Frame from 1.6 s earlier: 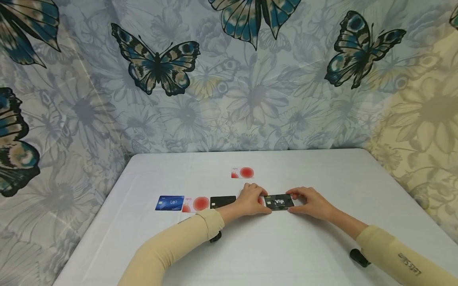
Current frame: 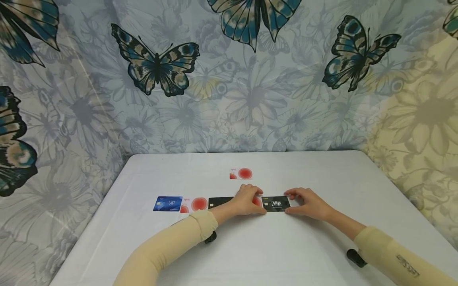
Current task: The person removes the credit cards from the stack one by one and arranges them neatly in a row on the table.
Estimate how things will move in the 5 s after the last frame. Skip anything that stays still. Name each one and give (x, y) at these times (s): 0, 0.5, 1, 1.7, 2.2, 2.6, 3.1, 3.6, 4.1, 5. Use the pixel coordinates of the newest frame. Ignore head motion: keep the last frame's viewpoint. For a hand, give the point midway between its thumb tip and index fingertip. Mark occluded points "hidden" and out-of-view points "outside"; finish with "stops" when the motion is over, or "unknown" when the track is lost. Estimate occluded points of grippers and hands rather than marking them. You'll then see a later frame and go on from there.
left hand: (271, 203) (258, 197) (247, 209) (243, 217) (242, 201) (243, 187) (240, 177) stops
right hand: (292, 203) (282, 201) (265, 209) (257, 215) (255, 200) (255, 188) (257, 177) stops

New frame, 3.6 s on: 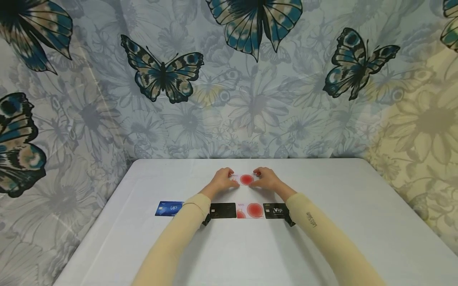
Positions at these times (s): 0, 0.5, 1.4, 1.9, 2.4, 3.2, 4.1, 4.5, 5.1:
white card with red circles: (243, 180) (243, 179) (243, 179) (243, 178) (243, 178) (242, 186) (244, 200) (249, 209) (260, 211)
left hand: (242, 180) (242, 180) (243, 180) (242, 179) (242, 179) (241, 187) (241, 202) (245, 213) (257, 215)
right hand: (258, 178) (258, 180) (257, 179) (258, 179) (257, 180) (256, 189) (259, 203) (265, 212) (277, 214)

